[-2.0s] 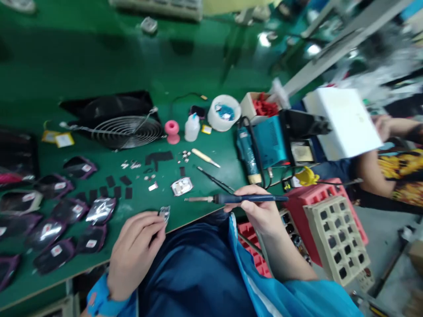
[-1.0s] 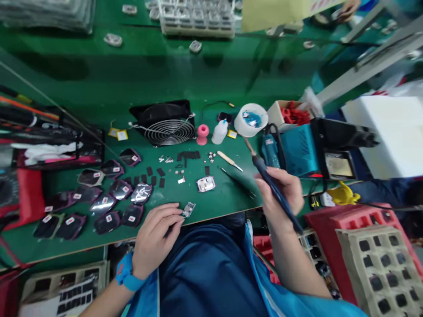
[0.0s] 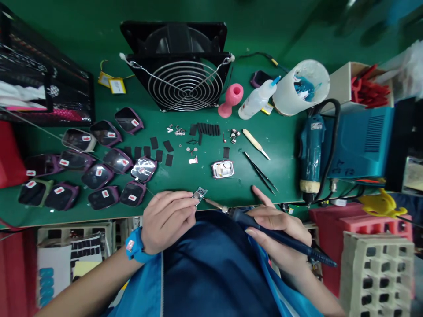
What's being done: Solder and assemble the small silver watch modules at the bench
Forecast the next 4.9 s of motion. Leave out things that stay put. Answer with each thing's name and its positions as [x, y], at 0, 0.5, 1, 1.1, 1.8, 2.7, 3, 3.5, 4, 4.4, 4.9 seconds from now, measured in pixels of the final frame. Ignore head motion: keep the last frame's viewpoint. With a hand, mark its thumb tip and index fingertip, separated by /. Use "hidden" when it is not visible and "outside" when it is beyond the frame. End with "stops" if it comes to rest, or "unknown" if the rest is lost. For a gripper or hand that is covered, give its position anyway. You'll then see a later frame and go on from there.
dark blue soldering iron: [266, 230] [266, 230] [267, 229] [267, 229] [268, 230] [268, 227] [274, 221] outside outside outside outside
small silver watch circuit board: [200, 195] [200, 194] [200, 194] [200, 194] [200, 195] [200, 194] [200, 194] [202, 191] [196, 187] [197, 192] [200, 196]
left hand: [193, 203]/[198, 211] [192, 203]/[196, 212] [191, 204]/[196, 211] [191, 203]/[196, 212] [191, 203]/[194, 212] [191, 203]/[194, 212] [191, 204]/[195, 212] [194, 206]/[201, 210] [192, 202]/[196, 200] [191, 200]/[190, 202] [140, 216]/[143, 226]
right hand: [248, 231]/[257, 231] [247, 229]/[256, 231] [248, 230]/[259, 230] [247, 230]/[259, 230] [248, 231]/[258, 230] [247, 227]/[258, 229] [264, 223]/[274, 221] outside outside [404, 186]/[373, 188] [253, 187]/[247, 196]

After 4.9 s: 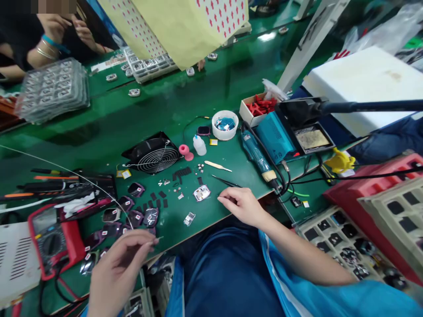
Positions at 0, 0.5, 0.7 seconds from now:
thin solder wire: [83, 178] [23, 262] [139, 212]
left hand: [149, 239]/[152, 245] [135, 249]/[128, 283] [199, 236]/[187, 261]

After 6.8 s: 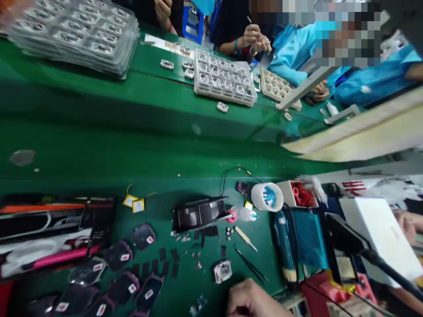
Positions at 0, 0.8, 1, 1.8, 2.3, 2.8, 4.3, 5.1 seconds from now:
small silver watch circuit board: [198, 306] [198, 306] [198, 306] [206, 303] [206, 304] stops
black tweezers: [251, 265] [251, 265] [251, 265] [251, 265] [260, 264] [269, 307] outside outside
right hand: outside outside outside [248, 315]/outside [263, 273]/[267, 280] [249, 311]/[251, 313] outside outside

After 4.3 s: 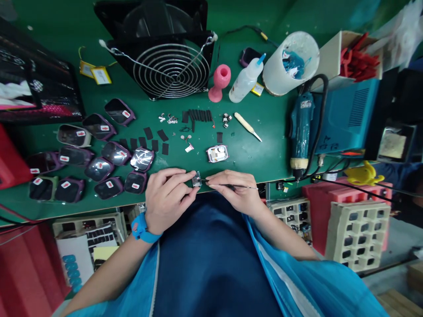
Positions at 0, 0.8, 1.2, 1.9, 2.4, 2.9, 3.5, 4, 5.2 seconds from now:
small silver watch circuit board: [196, 180] [197, 180] [190, 171] [190, 174] [191, 183] stops
black tweezers: [229, 185] [226, 186] [226, 193] [233, 183] [232, 183] [224, 188] stops
left hand: [195, 184]/[192, 192] [195, 185]/[190, 195] [196, 187]/[196, 180] [179, 190]/[175, 205] [190, 191]/[187, 191] [189, 189]/[193, 190] stops
right hand: [212, 186]/[205, 187] [211, 188]/[204, 190] [208, 197]/[204, 199] [215, 186]/[212, 188] [215, 186]/[212, 187] [207, 190]/[202, 192] [206, 189]/[201, 191] [206, 189]/[201, 192] [205, 191]/[198, 193]

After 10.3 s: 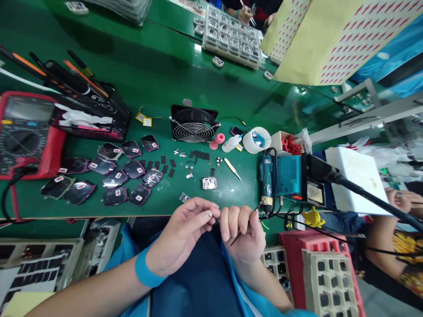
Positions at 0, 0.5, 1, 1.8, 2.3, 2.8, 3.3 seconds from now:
black tweezers: [237, 236] [245, 243] [244, 236] [247, 235] [245, 240] [243, 245] [241, 251]
left hand: [214, 211]/[215, 210] [217, 218]/[214, 220] [214, 211]/[218, 218] [224, 221]/[224, 220] [225, 223]/[222, 223] [217, 209]/[222, 222] [224, 216]/[224, 218]
right hand: [256, 208]/[245, 235] [258, 242]/[240, 258] [258, 210]/[247, 239] [265, 215]/[251, 242] [275, 229]/[254, 252] [269, 218]/[254, 247] [274, 239]/[251, 259]

